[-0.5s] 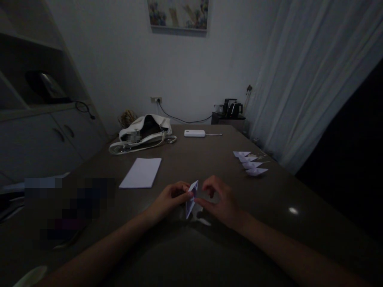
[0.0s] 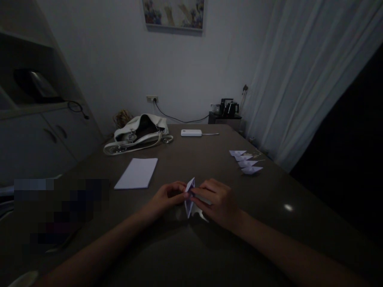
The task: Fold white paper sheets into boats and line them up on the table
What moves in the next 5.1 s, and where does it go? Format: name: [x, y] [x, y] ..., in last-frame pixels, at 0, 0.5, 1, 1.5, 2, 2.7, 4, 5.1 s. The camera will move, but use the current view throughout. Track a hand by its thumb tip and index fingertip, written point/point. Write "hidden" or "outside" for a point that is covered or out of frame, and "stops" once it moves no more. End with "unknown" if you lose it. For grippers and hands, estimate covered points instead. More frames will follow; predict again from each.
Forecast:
left hand: [191, 195]/[188, 197] [186, 191]/[195, 193] [188, 197]/[196, 198] [189, 201]/[197, 201] [190, 199]/[194, 199] [188, 197]/[193, 196] [188, 191]/[191, 198] [189, 191]/[190, 199]
right hand: [193, 198]/[190, 193] [197, 196]/[192, 189] [196, 198]/[192, 191] [197, 196]/[193, 197] [194, 197]/[192, 195] [192, 196]/[196, 187] [190, 201]/[192, 195] [194, 193]/[193, 187]

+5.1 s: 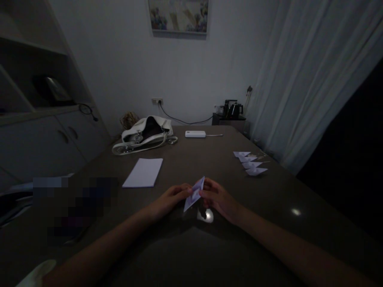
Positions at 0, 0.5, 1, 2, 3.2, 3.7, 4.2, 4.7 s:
white paper boat: [194, 195] [192, 200] [193, 198] [196, 195] [194, 195] [200, 185] [202, 186] [204, 192]
left hand: [194, 190]/[195, 198] [194, 191]/[196, 198] [195, 192]/[197, 198] [194, 199]/[199, 192] [191, 197]/[196, 195] [188, 196]/[195, 192] stops
right hand: [198, 192]/[198, 186] [196, 197]/[196, 189] [196, 193]/[196, 188] [199, 190]/[197, 183] [200, 186]/[196, 186] [207, 177]/[208, 180] [206, 176]/[207, 179] [212, 183]/[211, 185]

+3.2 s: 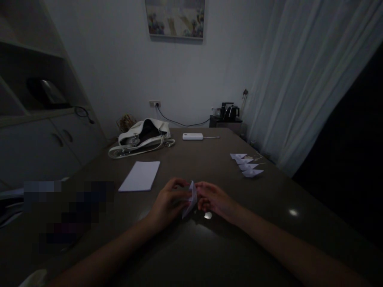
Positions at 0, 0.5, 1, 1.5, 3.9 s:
white paper boat: [191, 199] [197, 188] [199, 189] [201, 195] [256, 184]
left hand: [188, 200]/[194, 198] [185, 200]/[193, 196] [188, 202]/[192, 198] [185, 202]/[195, 199] [155, 190]/[157, 177]
right hand: [197, 189]/[193, 189] [204, 180]/[205, 183] [204, 179]/[204, 182] [209, 186]/[209, 188] [248, 156]/[247, 158]

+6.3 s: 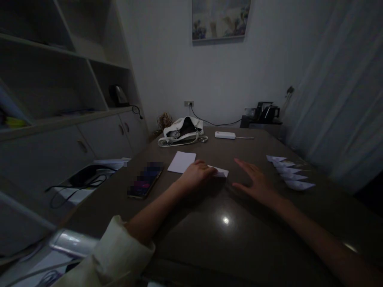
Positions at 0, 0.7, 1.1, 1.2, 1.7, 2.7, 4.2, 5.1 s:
white paper sheet: [214, 171] [233, 175] [229, 175] [229, 181] [226, 184] [228, 182] [230, 199] [231, 200]
left hand: [212, 174]/[215, 172] [220, 177]/[220, 174] [217, 174]/[218, 171] [216, 174]/[218, 172] [218, 177]/[217, 173] [221, 176]/[218, 175] [227, 189]/[223, 193] [224, 189]/[222, 190]
right hand: [235, 183]/[235, 161] [239, 174]/[235, 175] [238, 177]/[234, 172] [239, 178]/[233, 174] [240, 181]/[230, 179] [232, 185]/[230, 178] [227, 186]/[227, 189] [227, 188]/[225, 189]

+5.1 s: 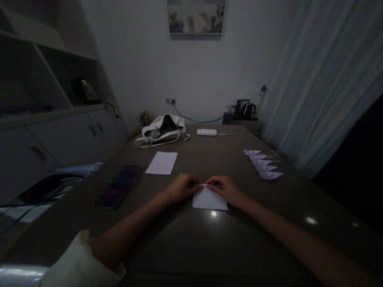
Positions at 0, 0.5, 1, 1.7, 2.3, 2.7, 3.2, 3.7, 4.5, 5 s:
white paper sheet: [210, 198] [209, 197] [209, 197] [210, 196] [210, 196] [206, 198] [205, 196] [205, 196] [210, 189] [203, 181]
left hand: [203, 188]/[202, 188] [202, 188]/[203, 187] [202, 188]/[203, 187] [201, 189]/[202, 189] [202, 191]/[214, 188] [201, 191]/[211, 188] [198, 189]/[195, 188] [197, 187]/[192, 185] [201, 183]/[198, 185] [198, 174]/[197, 174]
right hand: [207, 186]/[205, 187] [208, 188]/[204, 187] [206, 188]/[204, 189] [221, 187]/[218, 187] [222, 189]/[220, 189] [213, 192]/[211, 191] [213, 192]/[213, 194] [213, 192]/[213, 193] [213, 175]/[213, 180] [209, 180]/[209, 181]

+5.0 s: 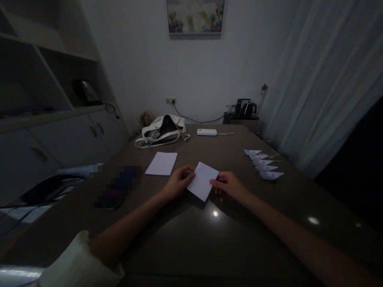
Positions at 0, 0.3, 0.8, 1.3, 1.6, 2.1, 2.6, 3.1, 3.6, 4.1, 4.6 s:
white paper sheet: [203, 181] [203, 179] [203, 179] [206, 190] [207, 188] [207, 186] [207, 188] [206, 186] [205, 182] [203, 180] [202, 184]
left hand: [197, 174]/[196, 174] [198, 175]/[195, 172] [197, 172]/[197, 168] [203, 180]/[206, 177] [203, 180]/[205, 177] [202, 178]/[201, 184] [203, 178]/[201, 185] [201, 176]/[197, 183] [199, 174]/[196, 179] [198, 171]/[196, 178] [200, 175]/[198, 178]
right hand: [209, 181]/[208, 182] [209, 181]/[206, 175] [215, 180]/[207, 179] [208, 181]/[207, 179] [209, 179]/[210, 181] [210, 178]/[211, 181] [211, 175]/[212, 179] [208, 179]/[214, 189] [208, 180]/[216, 193] [206, 183]/[212, 197] [207, 189]/[219, 203]

